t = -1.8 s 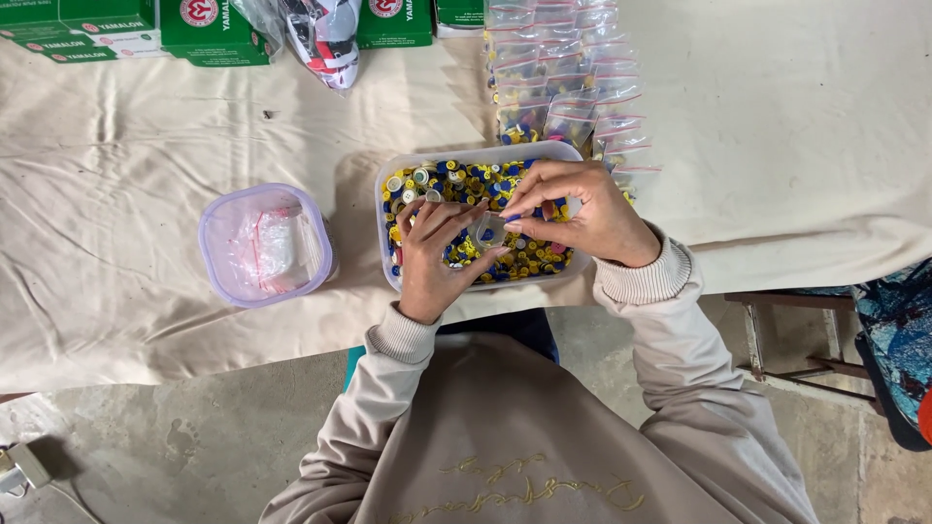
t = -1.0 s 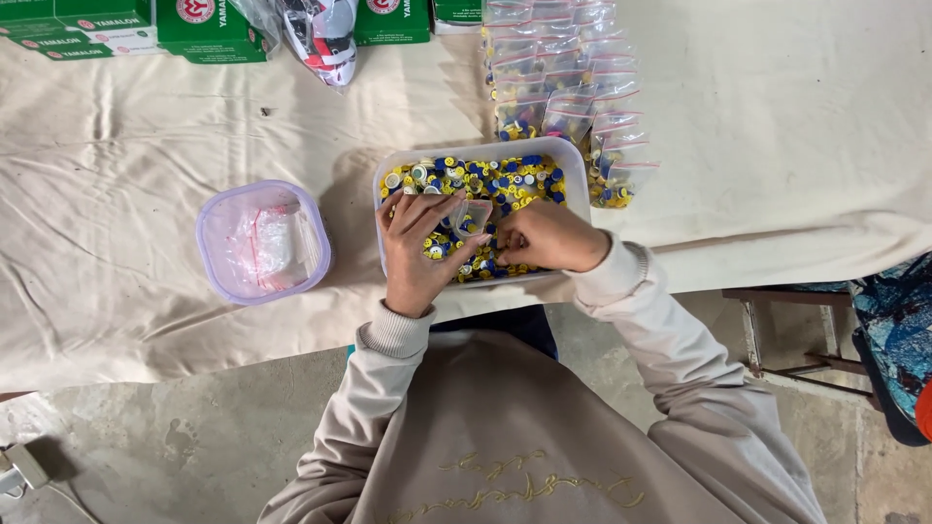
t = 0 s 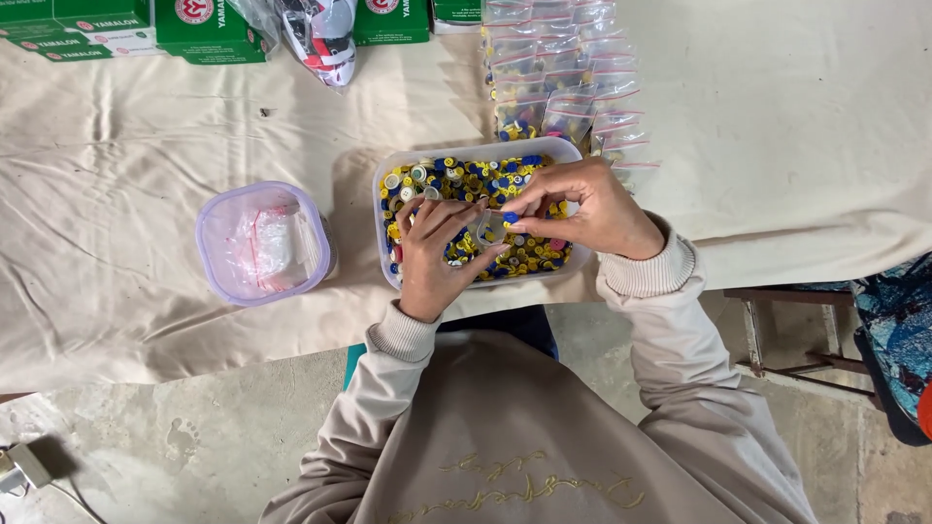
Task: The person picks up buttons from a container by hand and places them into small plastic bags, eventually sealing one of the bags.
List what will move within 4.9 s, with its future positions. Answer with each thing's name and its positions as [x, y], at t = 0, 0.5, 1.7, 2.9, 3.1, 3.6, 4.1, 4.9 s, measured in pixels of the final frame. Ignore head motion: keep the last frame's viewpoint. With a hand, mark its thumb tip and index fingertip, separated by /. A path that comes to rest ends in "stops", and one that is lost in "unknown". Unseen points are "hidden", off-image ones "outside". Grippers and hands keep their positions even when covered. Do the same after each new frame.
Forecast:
blue button: [511, 217] [497, 218] [479, 226] hidden hidden hidden hidden hidden
yellow button: hidden hidden hidden hidden hidden hidden [510, 211] [478, 224]
left hand: [503, 244]/[484, 210] [501, 242]/[483, 208] [493, 237]/[475, 202] stops
right hand: [514, 227]/[506, 210] [498, 226]/[492, 205] [503, 239]/[504, 237] [514, 205]/[507, 195] [492, 230]/[488, 227] [490, 250]/[496, 244] [514, 217]/[511, 205] [520, 219]/[514, 217]

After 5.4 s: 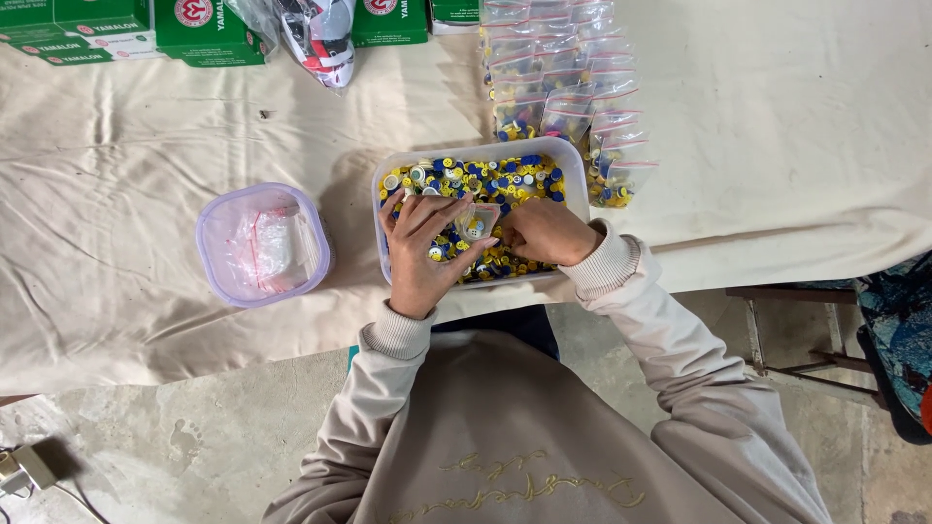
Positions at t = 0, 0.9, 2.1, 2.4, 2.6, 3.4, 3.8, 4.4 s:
right hand: [513, 246]/[508, 244] [487, 258]/[493, 255] [481, 267]/[485, 253] [479, 272]/[488, 257] [486, 262]/[492, 254] [499, 214]/[495, 204] [510, 191]/[505, 183] [495, 235]/[494, 235]

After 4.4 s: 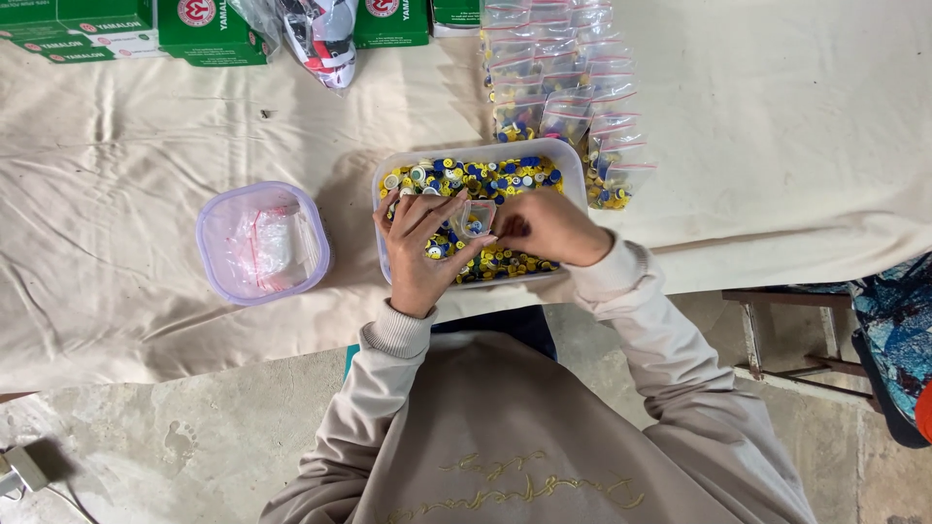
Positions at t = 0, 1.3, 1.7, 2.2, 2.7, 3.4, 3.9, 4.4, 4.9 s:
small clear zip bag: [473, 220] [499, 143] [522, 105] [520, 121] [531, 113] [540, 115] [522, 121] stops
left hand: [489, 234]/[466, 200] [536, 144]/[550, 143] [518, 109]/[516, 84] [499, 108]/[501, 105] [510, 98]/[512, 87] [516, 115]/[510, 110] [253, 198]/[235, 198] [252, 266]/[228, 251] [344, 286]/[348, 271]
right hand: [494, 234]/[494, 234] [510, 136]/[519, 129] [533, 85]/[528, 73] [529, 114]/[522, 107] [550, 104]/[553, 93] [568, 110]/[572, 104] [561, 214]/[564, 201] [495, 285]/[491, 276] [467, 310]/[460, 244]

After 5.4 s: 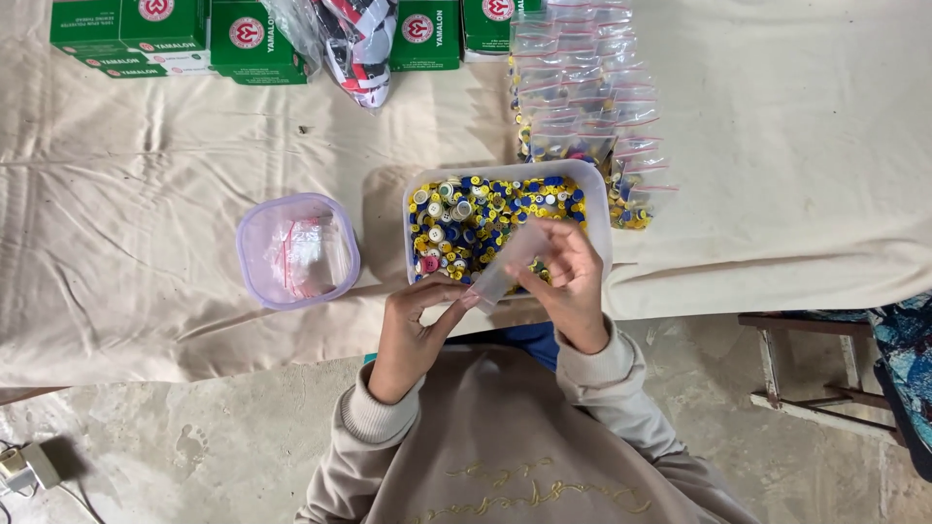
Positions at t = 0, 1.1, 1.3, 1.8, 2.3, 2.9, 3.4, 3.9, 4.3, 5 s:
small clear zip bag: [505, 266] [470, 265] [480, 260] [497, 273] [492, 255] [434, 226] [463, 240] [490, 250] [468, 235] [460, 235]
left hand: [477, 298]/[480, 300] [487, 276]/[475, 295] [485, 278]/[477, 292] [488, 258]/[492, 240] [500, 258]/[496, 234] [451, 237]/[419, 203] [480, 258]/[452, 214] [506, 261]/[488, 227] [485, 251]/[458, 216] [477, 252]/[449, 208]
right hand: [505, 268]/[531, 222] [493, 279]/[490, 273] [504, 267]/[498, 272] [510, 283]/[517, 269] [497, 259]/[507, 251] [492, 276]/[489, 262] [504, 251]/[502, 246] [502, 232]/[498, 223] [516, 220]/[511, 210] [489, 255]/[488, 249]

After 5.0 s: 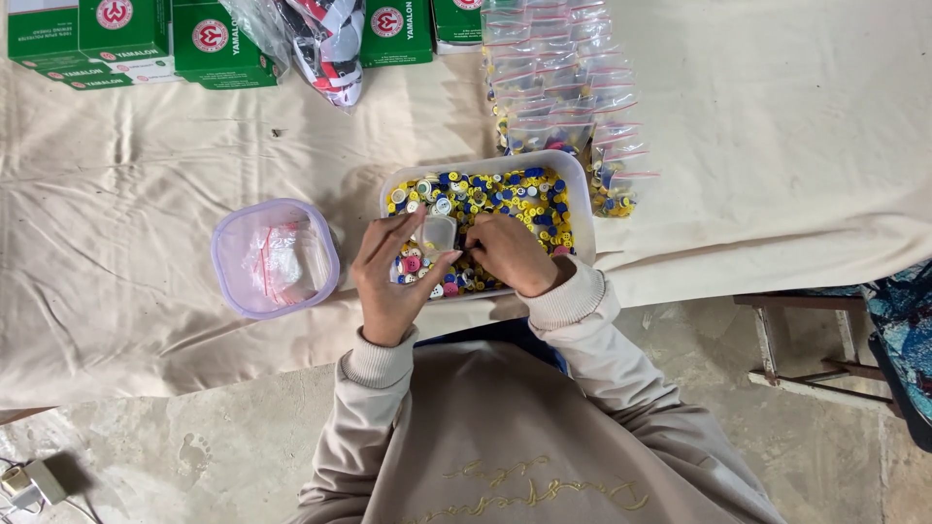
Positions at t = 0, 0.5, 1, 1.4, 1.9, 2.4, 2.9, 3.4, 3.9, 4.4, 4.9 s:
small clear zip bag: [435, 234] [465, 245] [469, 247] [467, 248] [400, 223] [402, 228] [448, 241] [471, 240] stops
yellow button: hidden [499, 226] [483, 237] hidden hidden hidden hidden hidden hidden hidden hidden
blue button: hidden hidden hidden hidden hidden hidden [503, 217] [494, 230] [492, 231] [486, 238] [459, 239]
left hand: [454, 251]/[422, 208] [481, 260]/[458, 218] [486, 261]/[464, 217] [485, 260]/[466, 218] [423, 241]/[380, 204] [422, 242]/[383, 203] [463, 257]/[436, 218] [488, 253]/[466, 216] stops
right hand: [472, 251]/[471, 245] [503, 235]/[499, 223] [489, 242]/[483, 229] [468, 248]/[469, 226] [445, 267]/[451, 253] [443, 266]/[444, 255] [502, 229]/[500, 216] [492, 247]/[483, 224] [489, 240]/[483, 224] [489, 247]/[474, 232] [486, 250]/[466, 217]

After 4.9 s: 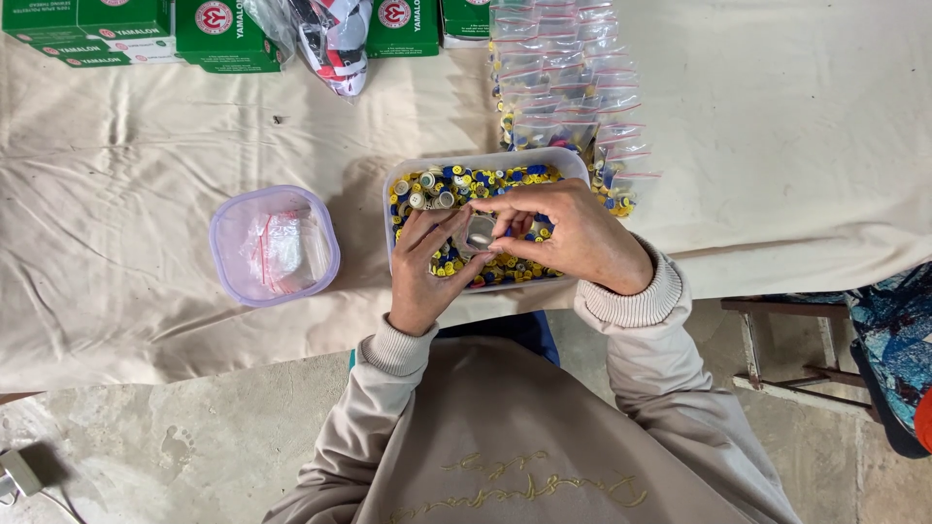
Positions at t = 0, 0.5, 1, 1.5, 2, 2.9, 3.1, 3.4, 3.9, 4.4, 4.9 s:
small clear zip bag: [476, 233] [447, 222] [399, 214] [425, 222] [428, 220] [451, 230] [471, 238] [472, 240] [471, 237] [464, 234] [438, 224]
blue button: [465, 231] [440, 231] [395, 223] [418, 231] [422, 227] [442, 239] hidden hidden hidden hidden hidden
white button: hidden hidden hidden hidden hidden [493, 227] [499, 228] [493, 231] [486, 223] [453, 237] [431, 229]
left hand: [488, 247]/[470, 208] [461, 237]/[433, 199] [421, 230]/[381, 190] [442, 236]/[411, 195] [445, 236]/[414, 195] [463, 245]/[438, 207] [488, 252]/[468, 212] [490, 253]/[470, 210] [486, 250]/[466, 206] [480, 246]/[457, 204] [454, 238]/[425, 197]
right hand: [492, 243]/[474, 208] [477, 207]/[471, 191] [451, 272]/[448, 270] [479, 218]/[472, 210] [469, 238]/[465, 233] [488, 234]/[485, 225] [496, 235]/[489, 222] [492, 238]/[487, 223] [483, 228]/[487, 218] [488, 208]/[489, 176] [458, 249]/[455, 227]

